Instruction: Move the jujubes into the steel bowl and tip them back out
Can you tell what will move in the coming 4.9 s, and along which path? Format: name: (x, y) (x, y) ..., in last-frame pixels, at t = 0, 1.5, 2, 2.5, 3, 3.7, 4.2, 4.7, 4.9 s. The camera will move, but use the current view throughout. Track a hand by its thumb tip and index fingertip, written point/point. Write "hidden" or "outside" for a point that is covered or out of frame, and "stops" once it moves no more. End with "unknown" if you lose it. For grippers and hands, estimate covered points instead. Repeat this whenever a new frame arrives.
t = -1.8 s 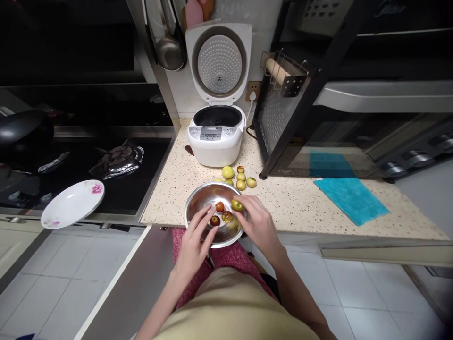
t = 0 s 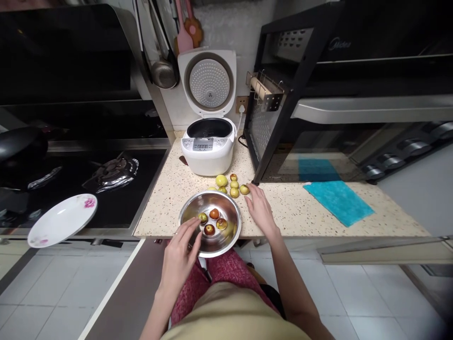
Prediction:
yellow-green jujube: (244, 190) (211, 204) (206, 210) stops
green jujube with brown patches: (234, 193) (234, 193) (234, 193) (234, 193) (234, 194) (223, 206) (218, 210) stops
right hand: (248, 196)/(245, 184) (214, 207)/(205, 202) (208, 212)/(202, 207) (236, 191)/(229, 190) (237, 197)/(232, 192) (224, 209)/(217, 203) (224, 212)/(213, 211) (230, 197)/(225, 192) (237, 193)/(232, 181)

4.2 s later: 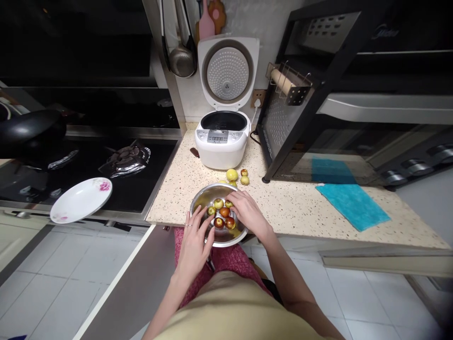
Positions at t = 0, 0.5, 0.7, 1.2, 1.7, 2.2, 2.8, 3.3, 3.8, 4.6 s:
steel bowl: (220, 214) (220, 215) (220, 214) (220, 214) (221, 215) (221, 215) (221, 215) (221, 215) (221, 214) (247, 220)
plump green jujube: (245, 179) (245, 179) (245, 179) (244, 185) (247, 187) (218, 216) (212, 218) (208, 219) (233, 224) (233, 224)
left hand: (212, 229)/(216, 216) (212, 229)/(216, 216) (212, 229)/(215, 216) (212, 229)/(215, 216) (211, 229)/(216, 216) (214, 229)/(219, 214) (210, 223)/(213, 214) (205, 218)/(208, 221) (215, 180)/(222, 178) (228, 194)/(233, 186)
right hand: (234, 205)/(224, 204) (242, 192)/(236, 186) (248, 188)/(243, 176) (247, 189)/(242, 182) (246, 191)/(245, 185) (218, 221)/(212, 213) (221, 218)/(213, 215) (230, 221)/(225, 222) (232, 224)/(231, 230) (267, 222)/(272, 240)

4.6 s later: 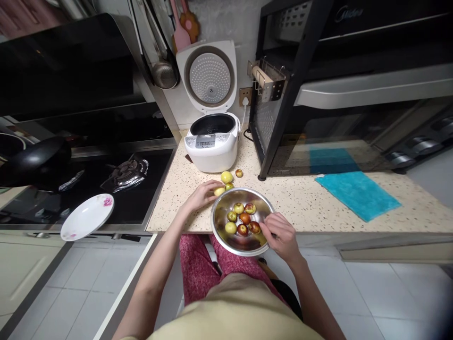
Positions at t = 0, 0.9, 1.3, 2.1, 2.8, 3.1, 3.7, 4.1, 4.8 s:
steel bowl: (243, 221) (244, 221) (245, 221) (245, 220) (240, 221) (226, 217) stops
olive-green jujube: (229, 186) (229, 186) (229, 186) hidden hidden (288, 197) (237, 208) stops
large pale yellow jujube: (219, 191) (205, 200) (210, 186) stops
left hand: (222, 197)/(227, 188) (208, 205)/(207, 195) (218, 220)/(221, 203) (233, 257)/(233, 232) (225, 244)/(224, 236) (215, 243)/(215, 234) (219, 247)/(219, 230) stops
right hand: (261, 222)/(268, 240) (235, 183)/(228, 185) (226, 187)/(221, 189) (231, 184)/(228, 185) (281, 191)/(278, 185) (282, 197)/(279, 192) (240, 209)/(227, 206) (237, 210)/(230, 208) (243, 179)/(234, 173)

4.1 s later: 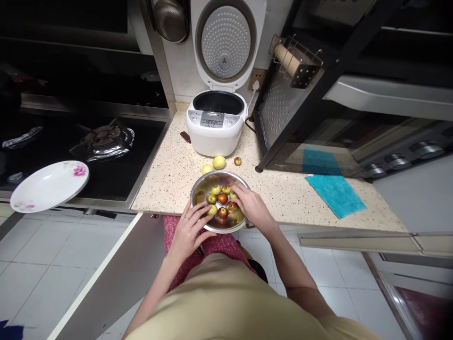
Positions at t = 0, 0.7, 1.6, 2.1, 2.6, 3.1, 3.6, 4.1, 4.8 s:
small brown-topped jujube: (237, 161) (238, 161) (247, 169) (219, 205) stops
large pale yellow jujube: (207, 169) (207, 169) (207, 169) (207, 169) (207, 169) (207, 169) (207, 166) (200, 171) (216, 193)
left hand: (215, 231)/(216, 215) (215, 232)/(215, 213) (216, 232)/(216, 213) (215, 232)/(216, 212) (215, 232)/(216, 210) (190, 196)/(197, 181) (206, 176)/(214, 165) (202, 178)/(204, 168) (217, 200)/(228, 190)
right hand: (234, 197)/(227, 194) (242, 167)/(234, 160) (244, 171)/(242, 166) (222, 204)/(209, 202) (225, 208)/(211, 213) (234, 212)/(228, 213) (233, 218)/(228, 221) stops

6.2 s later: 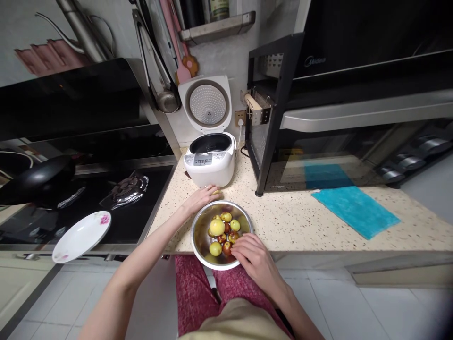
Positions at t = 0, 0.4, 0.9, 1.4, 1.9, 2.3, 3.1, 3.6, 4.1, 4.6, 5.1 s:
steel bowl: (222, 234) (222, 234) (222, 234) (221, 235) (221, 235) (220, 237) (220, 235) (227, 228) (242, 213) (240, 205) (246, 203)
large yellow-green jujube: (216, 193) (208, 195) (191, 202) (231, 232) (229, 231) (228, 227) (228, 227) (228, 227) (228, 227) (219, 208) (218, 213)
left hand: (216, 198)/(224, 196) (209, 199)/(214, 194) (197, 207)/(194, 196) (231, 243)/(234, 222) (208, 242)/(212, 226) (205, 245)/(209, 227) (202, 245)/(201, 226) (221, 231)/(213, 208) (239, 211)/(227, 192) (234, 206)/(223, 192) (237, 211)/(222, 193)
right hand: (233, 250)/(229, 256) (234, 251)/(230, 256) (239, 242)/(234, 246) (226, 235)/(228, 218) (229, 236)/(227, 219) (235, 235)/(234, 219) (251, 232)/(250, 223) (245, 227)/(256, 240) (252, 205)/(263, 217) (251, 194)/(258, 203) (255, 192)/(261, 200)

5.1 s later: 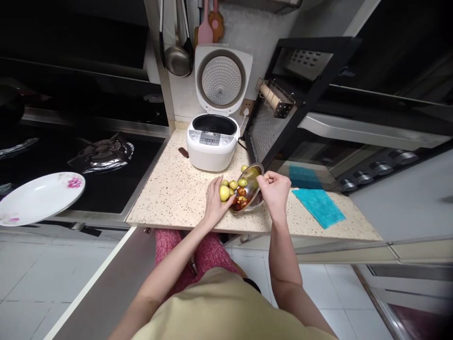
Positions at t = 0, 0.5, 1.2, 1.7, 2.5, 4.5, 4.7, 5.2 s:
steel bowl: (248, 188) (253, 187) (259, 189) (273, 204) (239, 231) (205, 219) stops
left hand: (234, 195)/(223, 176) (239, 201)/(235, 182) (244, 207)/(237, 185) (249, 196)/(246, 180) (216, 224)/(214, 203) (203, 251)/(204, 230) (208, 250)/(208, 230) (210, 249)/(209, 231)
right hand: (260, 179)/(265, 187) (263, 180)/(266, 188) (269, 186)/(271, 194) (291, 205)/(297, 220) (264, 220)/(270, 233) unknown

